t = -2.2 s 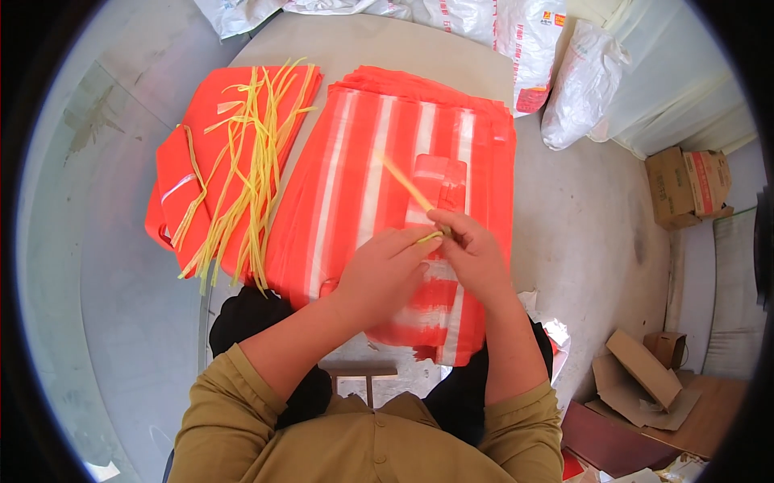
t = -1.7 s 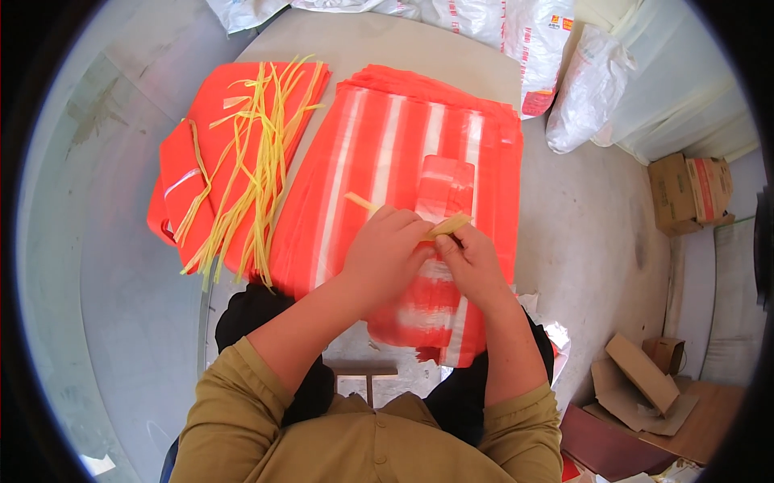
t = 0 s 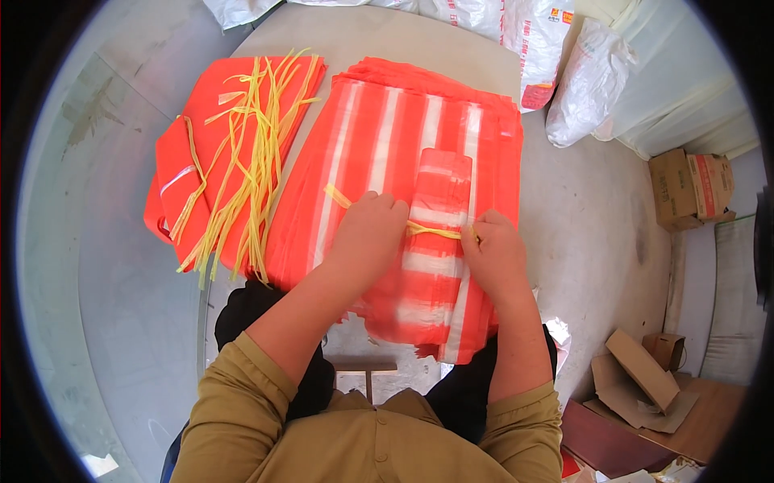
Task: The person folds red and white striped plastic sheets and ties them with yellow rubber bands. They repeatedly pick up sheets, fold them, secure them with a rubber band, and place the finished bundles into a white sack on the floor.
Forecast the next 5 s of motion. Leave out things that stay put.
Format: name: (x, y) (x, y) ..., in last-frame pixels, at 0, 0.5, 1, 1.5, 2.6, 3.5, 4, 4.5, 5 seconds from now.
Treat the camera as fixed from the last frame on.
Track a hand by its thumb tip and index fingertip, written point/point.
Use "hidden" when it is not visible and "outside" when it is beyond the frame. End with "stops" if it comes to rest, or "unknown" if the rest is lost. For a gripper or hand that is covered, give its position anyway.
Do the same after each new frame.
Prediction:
folded red and white striped plastic bundle: (434, 245) (434, 245) (434, 245) (434, 245) (434, 245) (434, 245) (433, 251) (408, 281) (536, 375)
yellow tie strip: (426, 231) (423, 227) (430, 233) (434, 229) (427, 228) (424, 235) (423, 233) (402, 248) (531, 359)
left hand: (395, 224)/(392, 223) (406, 227)/(401, 231) (423, 233)/(433, 219) (425, 230)/(417, 232) (417, 234)/(413, 229) (398, 217)/(399, 210) (406, 250)/(402, 228) (388, 266)/(393, 248) (503, 398)/(508, 351)
right hand: (464, 229)/(470, 240) (434, 231)/(442, 243) (435, 236)/(438, 238) (434, 240)/(437, 235) (434, 233)/(429, 218) (446, 254)/(442, 250) (456, 236)/(457, 205) (416, 278)/(444, 230) (504, 405)/(523, 361)

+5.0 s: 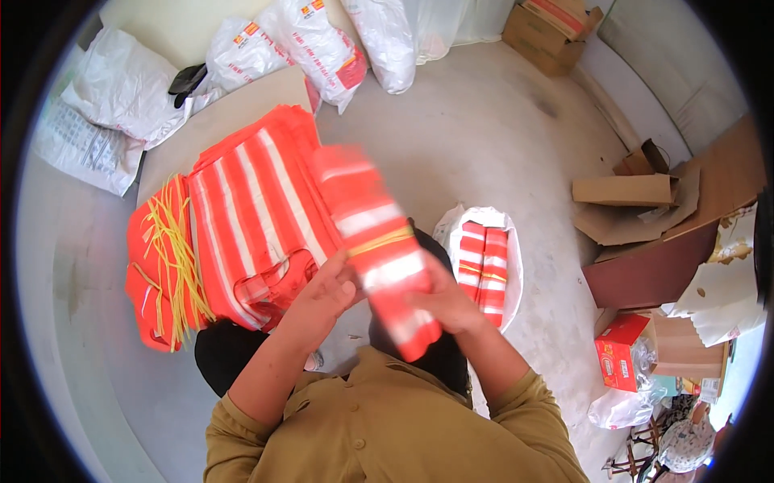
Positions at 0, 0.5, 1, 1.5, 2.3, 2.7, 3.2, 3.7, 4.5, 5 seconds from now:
folded red and white striped plastic bundle: (379, 248) (475, 272) (472, 269) (472, 267) (470, 272) (465, 265) (455, 253) (463, 257) hidden hidden
yellow tie strip: (380, 242) (475, 269) (472, 270) (472, 271) (470, 272) (465, 264) (456, 252) (463, 257) hidden hidden
open white woven sack: (481, 268) (481, 268) (481, 268) (481, 268) (481, 268) (477, 267) (473, 258) stops
left hand: (352, 280)/(361, 250) (392, 308)/(400, 306) (391, 307)/(398, 309) (389, 308)/(396, 310) (387, 307)/(393, 309) (389, 306)/(396, 307) (390, 303)/(398, 306) (392, 304)/(400, 302) (347, 332)/(347, 330) (362, 343)/(359, 336)
right hand: (404, 296)/(401, 252) (471, 294)/(479, 284) (462, 299)/(476, 287) (457, 309)/(465, 290) (479, 298)/(494, 280) (504, 313)/(505, 323) (500, 308)/(498, 319) (501, 310)/(501, 325) (425, 243)/(422, 222) (401, 244)/(403, 233)

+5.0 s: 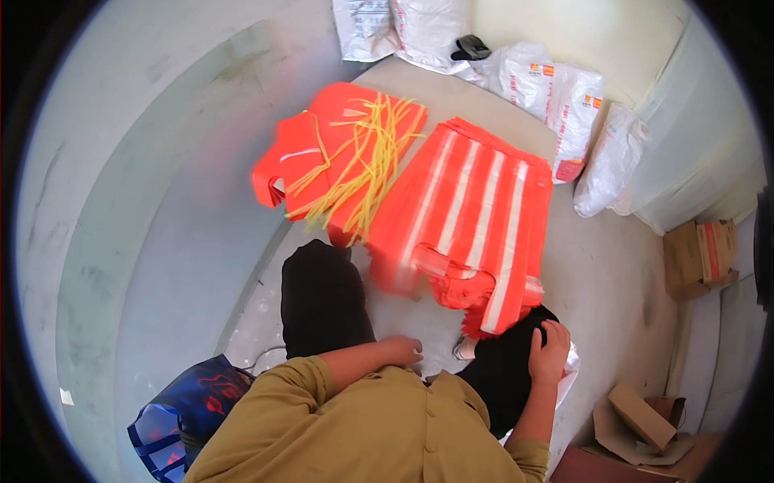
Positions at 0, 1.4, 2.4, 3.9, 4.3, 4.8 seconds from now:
left hand: (421, 360)/(418, 352) (415, 350)/(412, 345) (425, 341)/(429, 329) (451, 249)/(457, 225) (448, 267)/(458, 246) (446, 265)/(448, 260)
right hand: (538, 332)/(545, 326) (557, 351)/(560, 346) (551, 344)/(553, 340) (547, 341)/(550, 337) stops

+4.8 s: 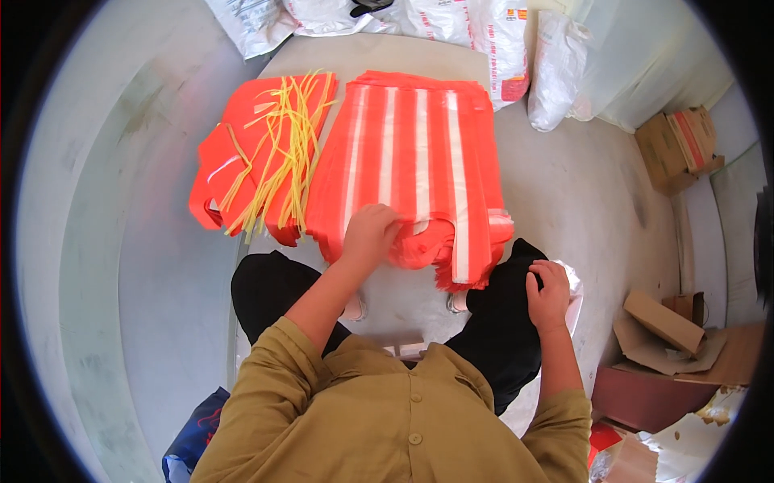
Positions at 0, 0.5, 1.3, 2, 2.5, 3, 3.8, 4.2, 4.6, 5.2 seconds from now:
left hand: (396, 226)/(396, 220) (399, 219)/(401, 215) (325, 184)/(334, 179) (336, 178)/(336, 173) (342, 235)/(328, 207) (368, 221)/(366, 188) (381, 216)/(399, 201) (396, 218)/(403, 204) (400, 200)/(404, 194) (399, 201)/(404, 197)
right hand: (530, 275)/(533, 268) (430, 224)/(429, 198) (427, 200)/(427, 199) (435, 193)/(435, 192) (425, 221)/(424, 214) (420, 240)/(417, 235) (417, 235)/(416, 229) (430, 217)/(429, 210) (490, 211)/(495, 199) (482, 198)/(489, 184)

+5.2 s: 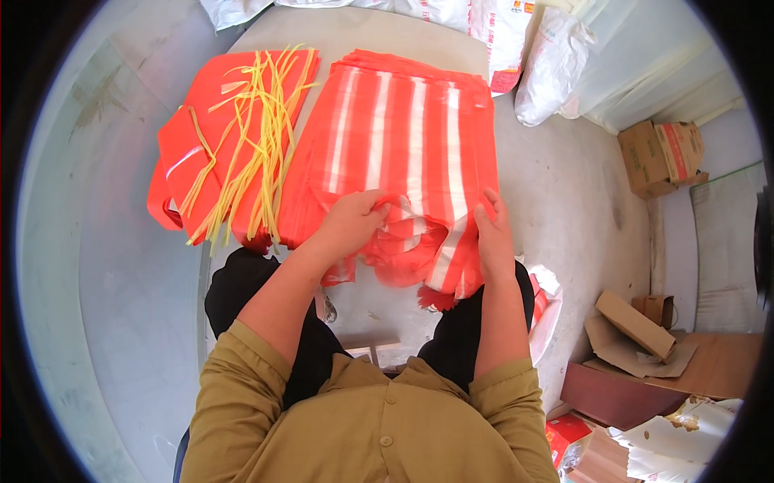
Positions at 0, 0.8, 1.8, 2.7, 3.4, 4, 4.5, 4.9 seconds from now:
left hand: (386, 209)/(391, 202) (382, 236)/(393, 227) (383, 238)/(408, 230) (392, 211)/(387, 204) (379, 221)/(387, 202) (341, 218)/(337, 211) (329, 205)/(319, 207) (329, 198)/(319, 200)
right hand: (477, 208)/(484, 192) (433, 206)/(426, 202) (405, 208)/(406, 197) (411, 235)/(405, 219) (418, 221)/(405, 203) (432, 224)/(426, 218) (420, 192)/(433, 197) (423, 181)/(429, 181)

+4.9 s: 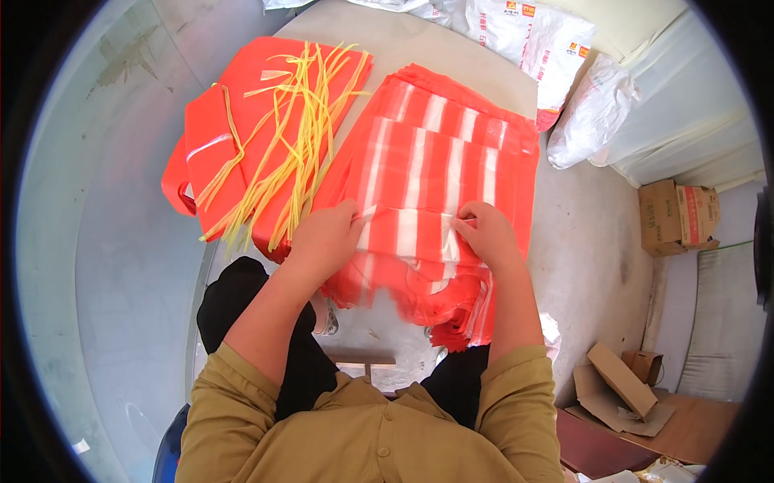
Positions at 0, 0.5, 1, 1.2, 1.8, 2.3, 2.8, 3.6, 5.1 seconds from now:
red and white striped plastic sheets: (429, 203) (432, 203) (433, 204) (440, 211) (440, 224) (439, 223) (442, 220) (444, 219) (450, 226)
left hand: (361, 221)/(349, 220) (367, 219)/(353, 205) (369, 243)/(387, 217) (367, 236)/(371, 224) (379, 218)/(375, 184) (389, 234)/(400, 205) (386, 239)/(404, 211) (377, 229)/(389, 213) (401, 231)/(416, 212)
right hand: (458, 220)/(463, 219) (464, 261)/(455, 237) (474, 256)/(459, 236) (483, 263)/(471, 246) (491, 229)/(493, 227) (472, 270)/(468, 238) (476, 263)/(471, 229) (495, 255)/(482, 229) (496, 247)/(485, 227)

